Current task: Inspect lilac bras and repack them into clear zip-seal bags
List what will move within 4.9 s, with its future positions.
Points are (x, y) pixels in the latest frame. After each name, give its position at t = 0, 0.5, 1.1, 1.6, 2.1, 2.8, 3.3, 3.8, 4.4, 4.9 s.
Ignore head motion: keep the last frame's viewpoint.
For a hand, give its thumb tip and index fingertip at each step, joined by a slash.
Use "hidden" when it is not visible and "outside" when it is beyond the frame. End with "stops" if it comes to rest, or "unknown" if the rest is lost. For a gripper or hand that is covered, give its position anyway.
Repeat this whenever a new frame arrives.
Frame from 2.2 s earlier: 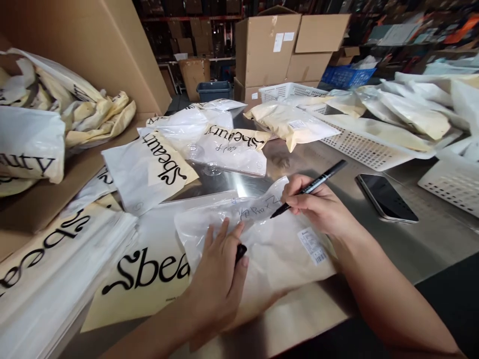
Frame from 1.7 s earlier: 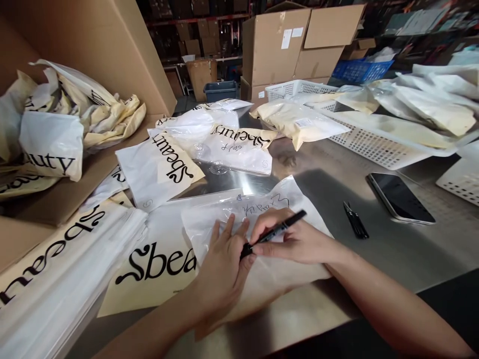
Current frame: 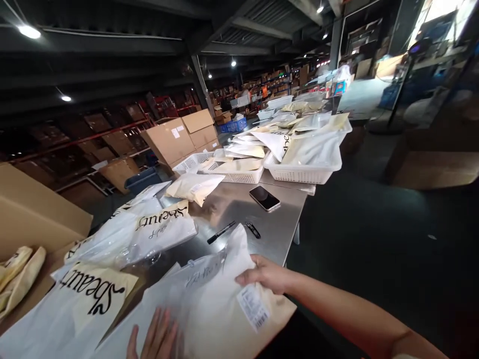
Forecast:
filled zip bag with handwriting: (221, 304) (218, 169) hidden hidden hidden hidden hidden hidden hidden hidden
flat Sbeauty zip bag: (142, 319) (142, 319) outside outside outside outside outside outside outside outside
crinkled Sbeauty zip bag: (71, 314) (71, 314) (71, 314) (71, 314) (71, 314) (71, 314) (39, 336) outside (122, 331) (187, 344)
left hand: (174, 347)/(169, 320) (166, 332)/(142, 321) outside outside unknown
right hand: (239, 281)/(231, 272) (247, 159)/(243, 160) (180, 276)/(182, 260) (190, 305)/(185, 278) (198, 273)/(200, 260) (199, 311)/(204, 294) (116, 314)/(102, 308) (76, 232)/(80, 236) (258, 318)/(242, 290) (243, 282)/(237, 263)

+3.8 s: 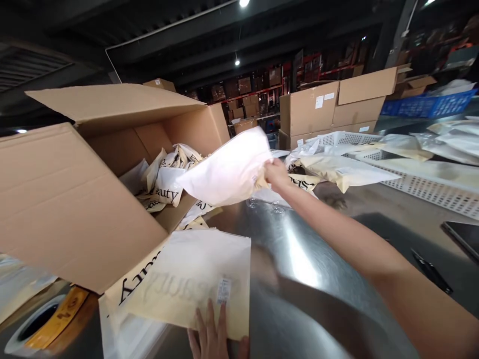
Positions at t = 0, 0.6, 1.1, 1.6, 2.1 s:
flat Sbeauty zip bag: (196, 281) (189, 288) stops
crinkled Sbeauty zip bag: (228, 172) (282, 242) (325, 299) (319, 303) (345, 296)
left hand: (236, 326)/(223, 298) (276, 248)/(268, 236) outside (381, 341)/outside (235, 343)/(235, 357)
right hand: (262, 161)/(261, 165) outside/(419, 333) (403, 320)/(384, 290) (408, 339)/(397, 314) (451, 281)/(459, 283)

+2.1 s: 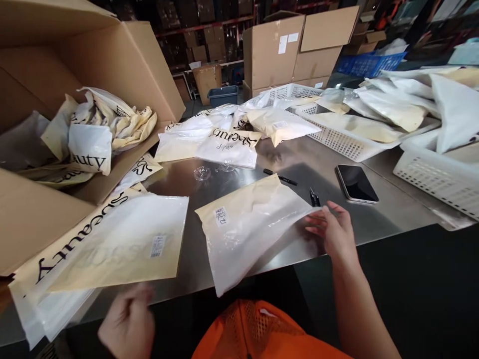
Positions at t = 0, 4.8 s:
crinkled Sbeauty zip bag: (251, 227) (230, 239)
left hand: (146, 281)/(149, 289) (164, 207)/(163, 200)
right hand: (319, 204)/(327, 204) (309, 166)/(315, 167)

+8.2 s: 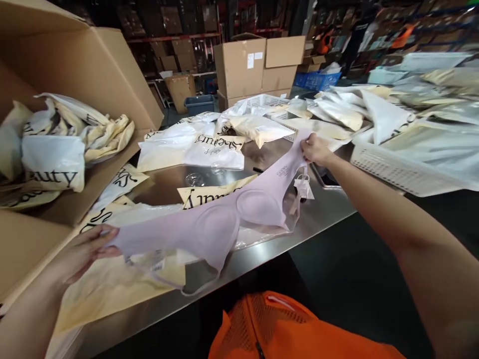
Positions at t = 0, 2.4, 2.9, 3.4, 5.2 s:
crinkled Sbeauty zip bag: (225, 199) (217, 212) (229, 215) (235, 208) (242, 216)
lilac bra: (236, 211) (335, 217) (310, 252) (286, 287) (246, 238)
left hand: (120, 237)/(111, 234) (211, 243)/(215, 242) (229, 245)/(226, 249) (239, 224)/(245, 223) (233, 287)/(250, 276)

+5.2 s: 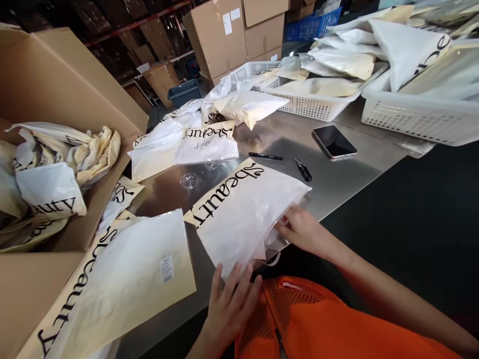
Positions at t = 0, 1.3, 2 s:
crinkled Sbeauty zip bag: (243, 211) (216, 202) (205, 183)
left hand: (244, 289)/(259, 276) (139, 205)/(133, 198) (134, 239)/(127, 251)
right hand: (274, 223)/(272, 222) (282, 147)/(279, 146) (295, 121)/(285, 124)

